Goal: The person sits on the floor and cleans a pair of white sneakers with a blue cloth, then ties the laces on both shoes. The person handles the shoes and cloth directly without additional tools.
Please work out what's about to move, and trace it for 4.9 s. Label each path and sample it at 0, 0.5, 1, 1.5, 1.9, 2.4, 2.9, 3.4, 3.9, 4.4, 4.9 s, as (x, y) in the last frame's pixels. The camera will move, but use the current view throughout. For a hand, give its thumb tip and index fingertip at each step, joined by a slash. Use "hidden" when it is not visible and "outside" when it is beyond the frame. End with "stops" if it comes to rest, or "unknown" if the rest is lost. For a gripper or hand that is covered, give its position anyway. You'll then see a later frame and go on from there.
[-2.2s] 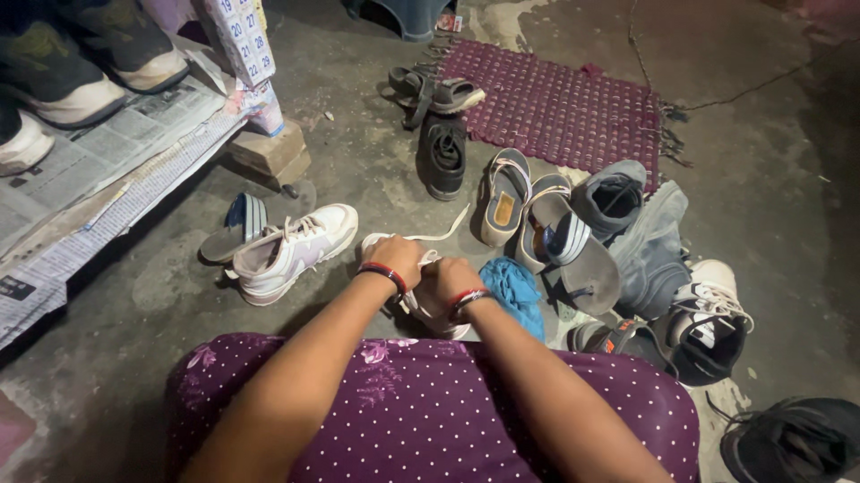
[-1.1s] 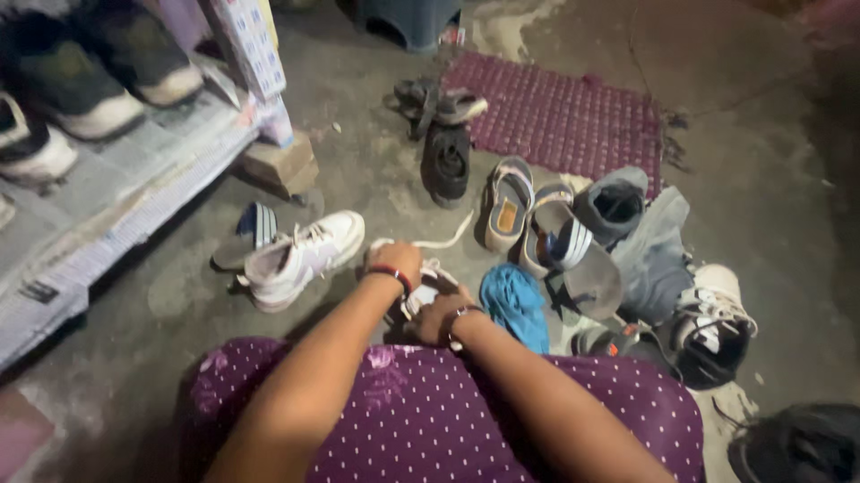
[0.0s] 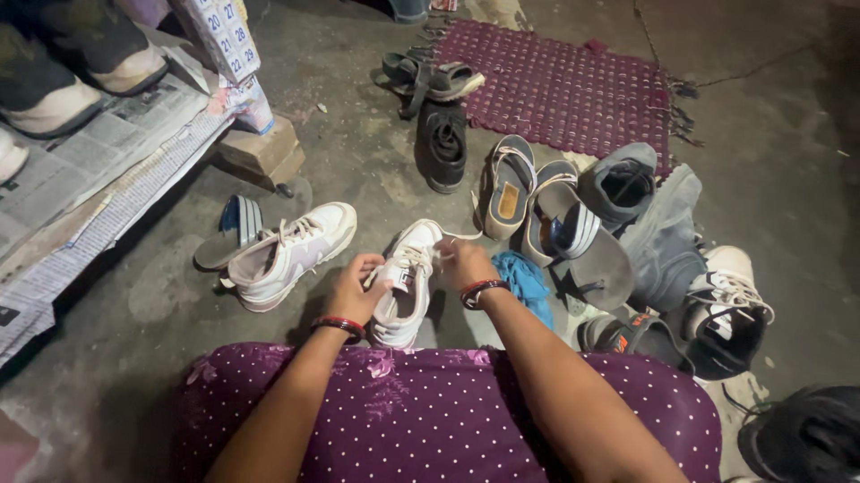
left hand: (393, 284)/(384, 260) (379, 285)/(388, 266) (353, 271)/(355, 266) (357, 264)/(360, 263) (333, 262)/(324, 256) (358, 275)/(358, 257) (407, 290)/(397, 254) (401, 291)/(395, 247) (401, 292)/(398, 248) (395, 267)/(392, 254) (393, 276)/(397, 261)
right hand: (439, 265)/(438, 251) (425, 247)/(424, 237) (445, 230)/(455, 229) (397, 283)/(420, 260) (422, 277)/(433, 263) (565, 179)/(571, 196) (554, 173)/(554, 170) (422, 270)/(420, 269) (413, 273)/(414, 269) (409, 269)/(407, 265) (417, 268)/(413, 263)

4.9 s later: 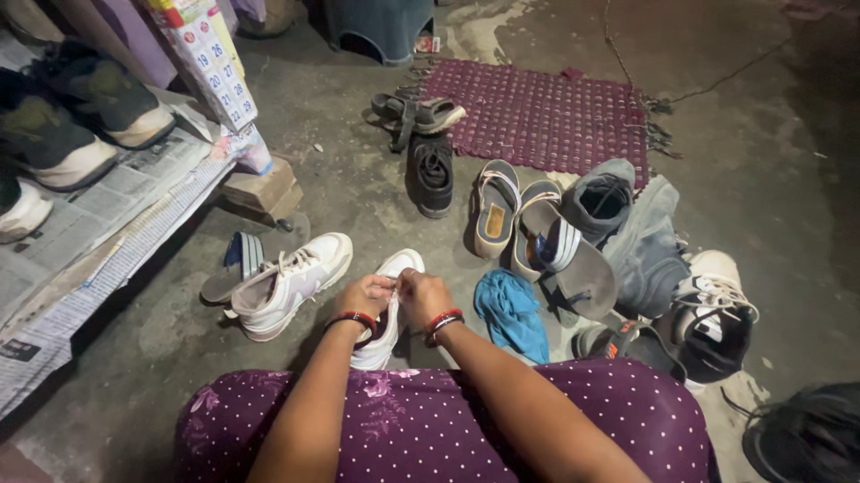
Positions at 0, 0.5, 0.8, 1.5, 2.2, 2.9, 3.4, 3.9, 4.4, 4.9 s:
white sneaker with laces: (386, 306) (366, 308) (350, 313) (328, 307) (293, 332) (337, 311) (336, 311) (331, 314) (332, 318) (340, 314)
left hand: (386, 302)/(388, 288) (350, 291)/(356, 286) (332, 294)/(333, 289) (240, 271)/(230, 257) (201, 262)/(191, 236) (326, 298)/(328, 289) (331, 300)/(334, 294) (323, 321)/(311, 297) (313, 324)/(303, 305) (339, 315)/(337, 304)
right hand: (406, 292)/(402, 288) (401, 291)/(398, 274) (362, 304)/(375, 298) (369, 327)/(373, 301) (317, 253)/(303, 244) (380, 239)/(376, 236) (361, 308)/(370, 294) (354, 289)/(364, 286) (372, 298)/(381, 292) (381, 292)/(383, 284)

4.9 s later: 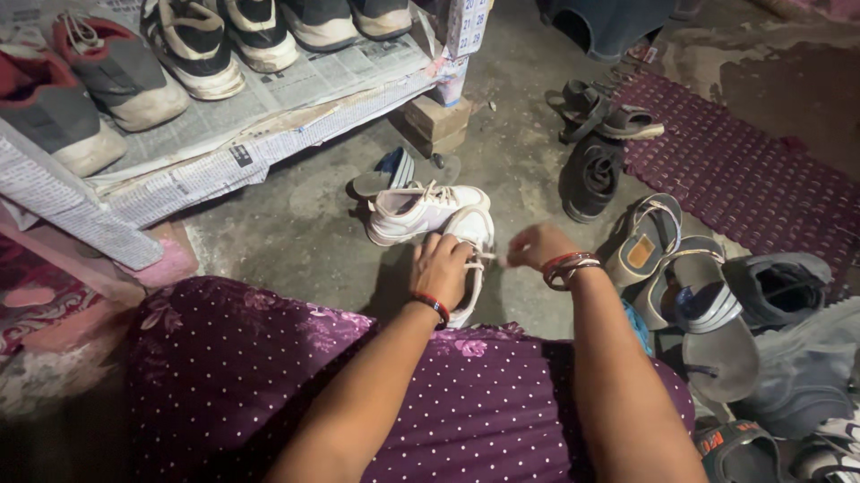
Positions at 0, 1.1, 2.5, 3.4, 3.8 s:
left hand: (467, 265)/(472, 254) (494, 293)/(487, 274) (446, 260)/(445, 252) (448, 258)/(452, 254) (449, 254)/(451, 256)
right hand: (507, 265)/(510, 259) (468, 223)/(466, 229) (473, 261)/(470, 262) (462, 261)/(469, 258) (471, 260)/(474, 253)

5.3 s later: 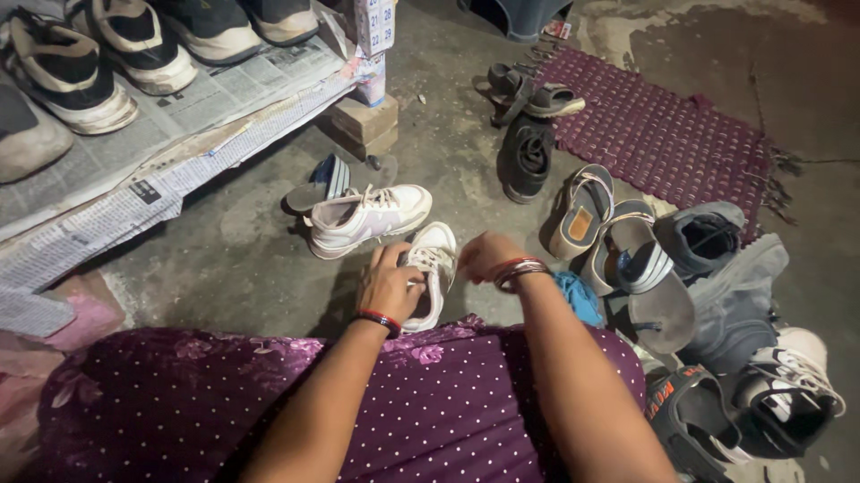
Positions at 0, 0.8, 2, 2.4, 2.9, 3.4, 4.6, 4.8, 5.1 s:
white sneaker with laces: (426, 275) (425, 274) (420, 272) (473, 259) (481, 257) (485, 260) (476, 271) stops
left hand: (419, 290)/(419, 284) (426, 288)/(426, 279) (417, 274)/(418, 274) (404, 204)/(402, 203) (507, 180)/(503, 175) (459, 234)/(458, 234) (476, 226)/(475, 206) (463, 243)/(463, 235) (457, 243)/(448, 219)
right hand: (466, 270)/(464, 268) (449, 283)/(446, 278) (424, 281)/(443, 289) (472, 252)/(506, 252) (517, 224)/(513, 228) (538, 206)/(532, 211) (475, 236)/(477, 246) (476, 229)/(479, 241) (485, 228)/(487, 229)

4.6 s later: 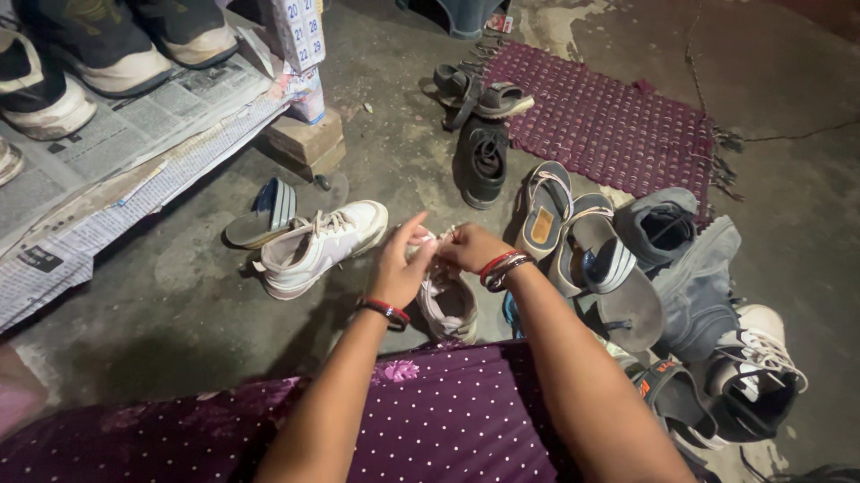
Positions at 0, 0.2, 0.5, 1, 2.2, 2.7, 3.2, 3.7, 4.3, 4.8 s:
left hand: (434, 244)/(430, 222) (423, 261)/(423, 252) (416, 263)/(404, 239) (445, 286)/(435, 261) (445, 232)/(444, 231) (421, 292)/(415, 276) (422, 285)/(419, 280) (420, 268)/(418, 261) (420, 254)/(441, 239) (421, 260)/(424, 253)
right hand: (435, 251)/(438, 260) (435, 244)/(440, 256) (444, 241)/(447, 242) (440, 322)/(435, 310) (455, 266)/(450, 246) (488, 230)/(488, 200) (445, 268)/(440, 253) (436, 260)/(438, 257) (432, 268)/(434, 274) (437, 254)/(442, 264)

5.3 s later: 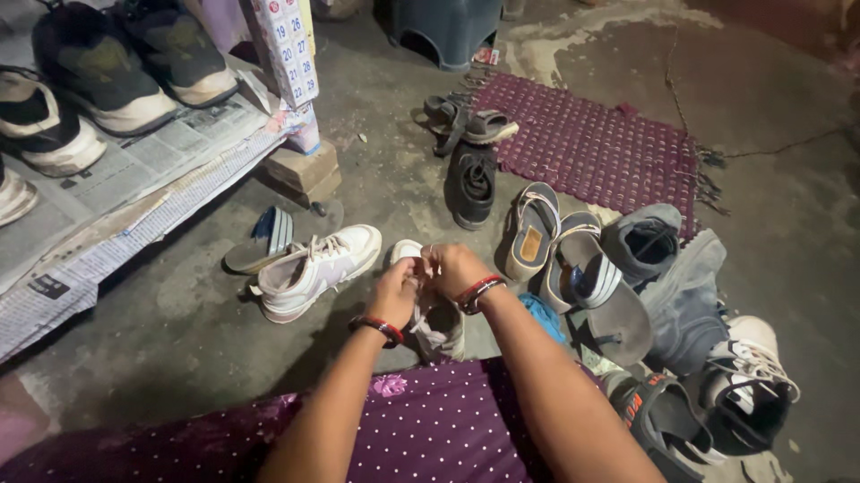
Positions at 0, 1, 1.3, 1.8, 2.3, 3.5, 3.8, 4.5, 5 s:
left hand: (412, 276)/(419, 259) (398, 289)/(401, 295) (406, 284)/(414, 285) (417, 290)/(425, 270) (419, 293)/(410, 283) (417, 286)/(417, 276) (422, 281)/(416, 279) (403, 291)/(387, 286) (431, 332)/(395, 292)
right hand: (431, 274)/(431, 267) (452, 289)/(436, 282) (430, 277)/(430, 280) (424, 291)/(426, 287) (426, 283)/(424, 283) (424, 285)/(435, 274) (425, 281)/(431, 270) (461, 311)/(463, 296) (442, 329)/(455, 306)

